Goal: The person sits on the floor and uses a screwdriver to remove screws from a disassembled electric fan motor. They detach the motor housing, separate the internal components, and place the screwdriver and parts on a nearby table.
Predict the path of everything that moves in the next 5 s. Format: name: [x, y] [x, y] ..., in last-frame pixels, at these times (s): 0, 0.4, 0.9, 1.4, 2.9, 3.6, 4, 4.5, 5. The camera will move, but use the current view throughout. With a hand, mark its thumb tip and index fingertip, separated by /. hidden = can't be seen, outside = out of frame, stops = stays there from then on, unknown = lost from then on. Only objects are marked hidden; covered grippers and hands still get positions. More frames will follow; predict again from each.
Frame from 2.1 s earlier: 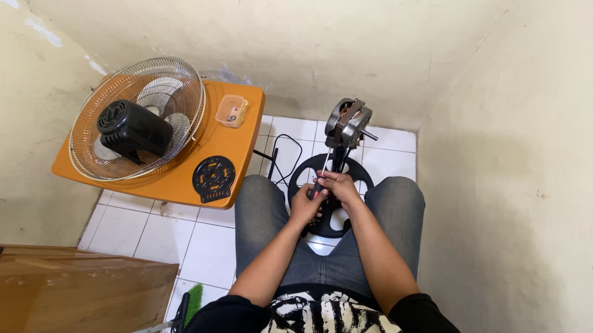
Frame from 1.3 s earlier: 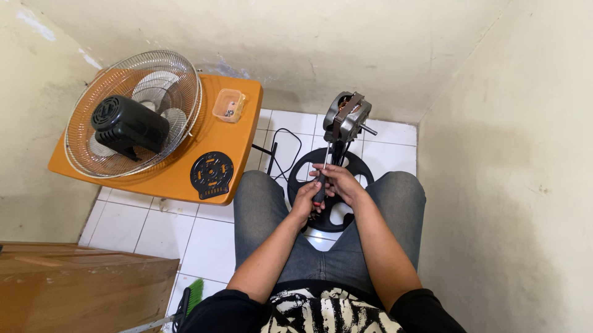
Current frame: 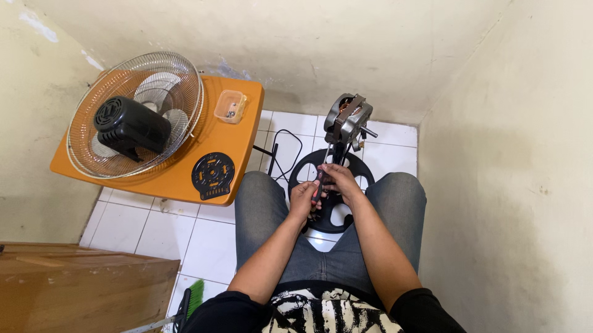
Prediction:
left hand: [317, 181]/[321, 190] [317, 181]/[326, 189] [314, 179]/[324, 185] [325, 188]/[317, 190] [307, 177]/[315, 179] [320, 182]/[322, 186] [309, 177]/[311, 180] [304, 175]/[315, 184] [308, 179]/[310, 180]

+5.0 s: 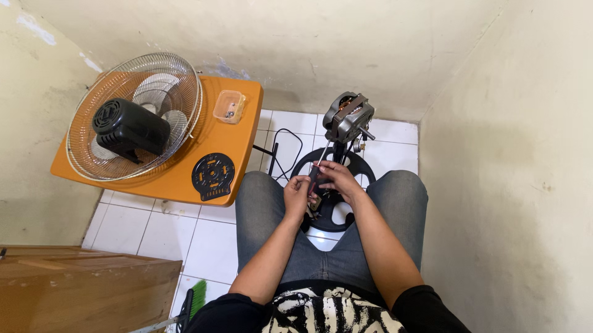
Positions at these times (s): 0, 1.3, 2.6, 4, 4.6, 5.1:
red and black screwdriver: [316, 168] [317, 170] [316, 169] [310, 169] [296, 167] [297, 169]
left hand: [308, 178]/[310, 179] [317, 180]/[318, 180] [306, 176]/[311, 176] [299, 176]/[305, 174] [288, 177]/[293, 173] [288, 177]/[293, 173]
right hand: [321, 168]/[315, 164] [318, 169]/[316, 166] [320, 171]/[314, 164] [330, 156]/[345, 147] [322, 132]/[349, 128] [324, 143]/[331, 141]

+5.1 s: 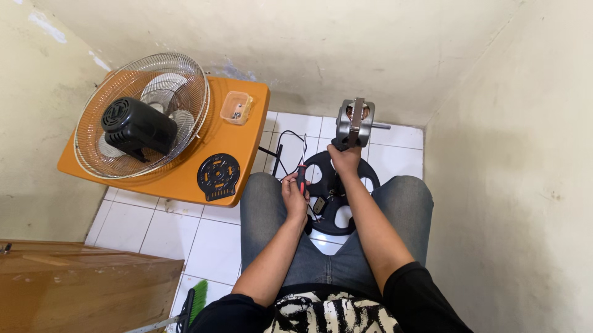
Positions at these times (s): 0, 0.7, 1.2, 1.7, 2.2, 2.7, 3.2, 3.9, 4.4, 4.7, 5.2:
red and black screwdriver: [302, 170] [305, 170] [318, 173] [339, 177] [385, 159] [384, 160] [385, 160] [398, 158] [327, 184] [320, 178] [335, 157]
left hand: [293, 178]/[298, 174] [299, 176]/[303, 176] [315, 181]/[317, 180] [337, 190]/[334, 180] [332, 184]/[328, 179] [331, 185]/[328, 180] [331, 184]/[328, 181] [334, 185]/[330, 179] [335, 189]/[333, 177] [327, 184]/[325, 175] [340, 162]/[335, 143]
right hand: [330, 145]/[337, 143] [345, 156]/[344, 155] [343, 174]/[337, 174] [341, 181]/[335, 176] [387, 166]/[386, 157] [387, 169]/[386, 159] [389, 167]/[387, 157] [396, 165]/[401, 158] [328, 193]/[332, 180] [344, 164]/[362, 154] [338, 142]/[341, 137]

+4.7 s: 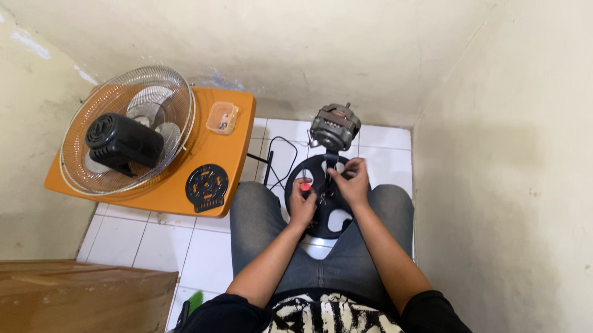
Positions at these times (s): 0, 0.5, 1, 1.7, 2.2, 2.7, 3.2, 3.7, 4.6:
red and black screwdriver: [305, 187] [319, 166] [324, 165] [319, 167] [287, 195] [220, 215] [209, 226] [177, 229] [190, 231]
metal fan motor: [335, 127] [335, 131] [340, 131] [332, 128] [299, 149] [283, 158] [245, 199] [206, 203] [213, 204]
left hand: [313, 193]/[310, 184] [325, 171]/[319, 152] [329, 164]/[325, 148] [323, 164]/[319, 144] [295, 192]/[287, 174] [242, 202]/[230, 187] [242, 233]/[211, 188] [204, 222]/[187, 206] [216, 223]/[195, 207]
right hand: [328, 173]/[345, 163] [323, 151]/[326, 145] [327, 150]/[327, 147] [324, 147]/[323, 146] [291, 169]/[292, 164] [268, 180]/[270, 170] [254, 209]/[251, 195] [234, 219]/[231, 198] [245, 225]/[241, 191]

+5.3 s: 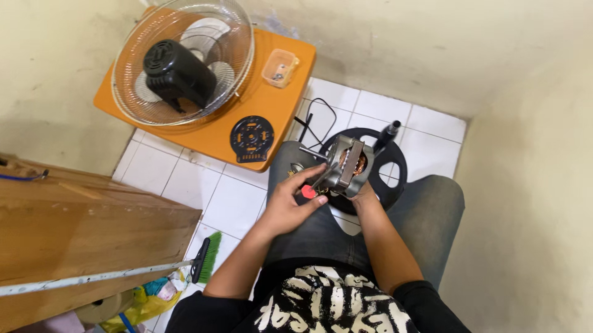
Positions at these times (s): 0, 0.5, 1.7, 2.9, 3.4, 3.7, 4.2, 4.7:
red and black screwdriver: [309, 191] [330, 190] [314, 189] [242, 138] [242, 122] [244, 118] [239, 133] [241, 158]
metal fan motor: [347, 166] [353, 176] [333, 173] [266, 140] [265, 127] stops
left hand: [324, 201]/[322, 168] [325, 219]/[345, 147] [307, 203]/[322, 147] [255, 148]/[254, 125] [254, 130]/[255, 113] [253, 125]/[252, 110] [250, 131]/[239, 125] [249, 157]/[225, 145]
right hand: [358, 170]/[337, 154] [352, 157]/[339, 151] [346, 180]/[319, 163] [284, 139]/[279, 159] [285, 141]/[278, 150] [288, 144]/[277, 148] stops

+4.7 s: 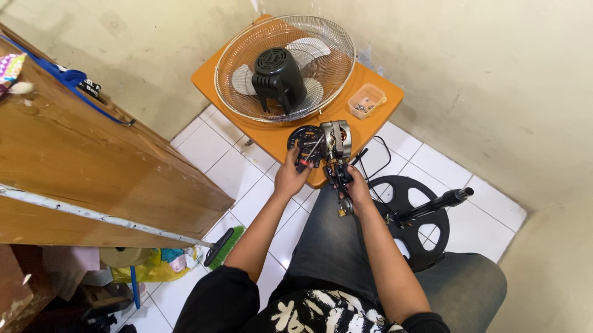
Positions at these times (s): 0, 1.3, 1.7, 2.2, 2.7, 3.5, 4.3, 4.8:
red and black screwdriver: [305, 162] [298, 181] [322, 181] [319, 166] [313, 158] [330, 169] stops
left hand: [313, 163]/[295, 145] [311, 177]/[306, 174] [330, 183]/[325, 181] [329, 169]/[320, 160] [325, 160]/[313, 155] [335, 174]/[334, 167] [336, 174]/[333, 167] [335, 172]/[328, 161]

